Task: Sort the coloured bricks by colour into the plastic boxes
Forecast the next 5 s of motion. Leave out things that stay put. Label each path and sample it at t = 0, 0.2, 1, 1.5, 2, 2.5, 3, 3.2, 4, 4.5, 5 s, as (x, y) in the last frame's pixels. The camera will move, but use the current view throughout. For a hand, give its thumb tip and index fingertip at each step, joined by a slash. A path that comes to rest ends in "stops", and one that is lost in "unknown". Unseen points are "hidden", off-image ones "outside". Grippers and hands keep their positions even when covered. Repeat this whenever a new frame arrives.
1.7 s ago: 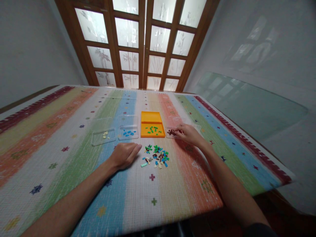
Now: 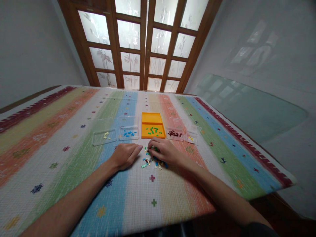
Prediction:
small dark red brick: hidden (148, 152) (170, 134) (179, 135) (178, 135) (178, 135) (178, 135) (178, 135) (178, 135) hidden hidden
left hand: (140, 148)/(136, 156) (140, 148)/(136, 156) (140, 148)/(135, 157) (140, 149)/(135, 157) (140, 148)/(136, 156) (140, 149)/(135, 157) (140, 148)/(135, 157) (140, 149)/(134, 157) (148, 164)/(150, 162) (158, 172)/(157, 167) (160, 171)/(162, 167)
right hand: (150, 150)/(149, 152) (149, 152)/(149, 154) (170, 131)/(169, 129) (179, 132)/(175, 128) (182, 127)/(178, 127) (169, 154)/(162, 156) (166, 157)/(161, 158) (166, 157)/(162, 158) (166, 153)/(162, 156) (168, 151)/(164, 153) (167, 148)/(164, 150)

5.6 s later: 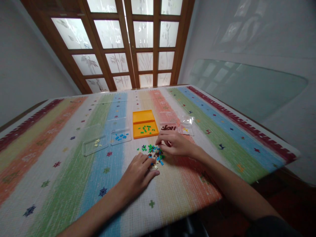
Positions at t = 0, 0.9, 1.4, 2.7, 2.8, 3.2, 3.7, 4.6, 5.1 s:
left hand: (159, 171)/(157, 167) (158, 172)/(157, 172) (157, 172)/(160, 172) (152, 166)/(155, 171) (152, 167)/(155, 171) (149, 167)/(154, 173) (149, 168)/(157, 171) (123, 143)/(124, 143) (96, 142)/(93, 144)

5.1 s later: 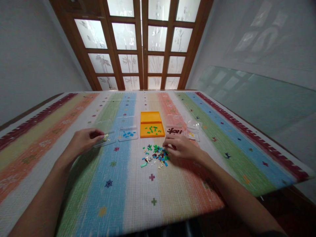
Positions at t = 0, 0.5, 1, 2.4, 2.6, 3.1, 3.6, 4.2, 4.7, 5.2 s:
left hand: (105, 136)/(103, 138) (101, 138)/(101, 138) (99, 138)/(103, 137) (100, 140)/(103, 140) (101, 141)/(104, 141) (99, 138)/(103, 138) (100, 140)/(102, 138) (99, 140)/(102, 141) (99, 139)/(101, 139) (106, 134)/(108, 133)

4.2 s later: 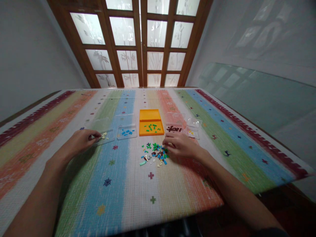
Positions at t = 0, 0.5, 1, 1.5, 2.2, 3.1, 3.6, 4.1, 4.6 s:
small blue brick: (142, 157) (142, 157) (142, 157) hidden hidden hidden hidden (142, 157) (123, 132)
left hand: (97, 139)/(100, 139) (98, 137)/(100, 138) (104, 133)/(107, 132) (142, 156)/(144, 159) (144, 155)/(147, 156) (144, 157)/(146, 158) (143, 158)/(143, 161) (142, 156)/(141, 160) (123, 132)/(123, 133)

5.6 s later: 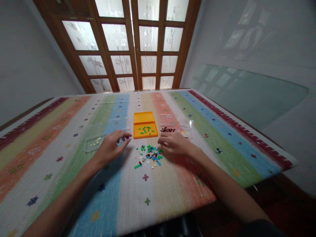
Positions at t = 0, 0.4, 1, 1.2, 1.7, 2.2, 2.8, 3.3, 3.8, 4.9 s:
small blue brick: (143, 146) hidden hidden hidden hidden hidden hidden hidden (143, 135) (124, 134)
left hand: (129, 139)/(131, 138) (150, 150)/(152, 150) (144, 150)/(148, 150) (151, 147)/(153, 149) (149, 146)/(153, 150) (149, 147)/(152, 152) (148, 149)/(150, 151) (150, 150)/(150, 154) (141, 138)/(145, 138) (126, 133)/(127, 135)

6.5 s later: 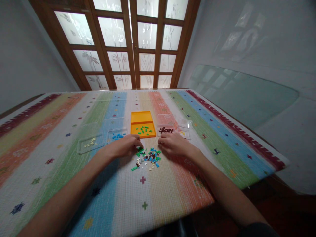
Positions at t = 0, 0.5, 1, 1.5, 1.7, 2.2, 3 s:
small green brick: (138, 148) (139, 147) (135, 132) stops
left hand: (134, 149)/(139, 154) (136, 148)/(138, 153) (134, 132)/(136, 135) (134, 130)/(138, 132) (135, 131)/(140, 132) (134, 123)/(140, 123) (123, 149)/(129, 145)
right hand: (161, 145)/(162, 147) (161, 145)/(162, 147) (161, 145)/(163, 148) (160, 146)/(162, 149) (159, 146)/(162, 149) (159, 147)/(160, 148) (152, 155)/(151, 156)

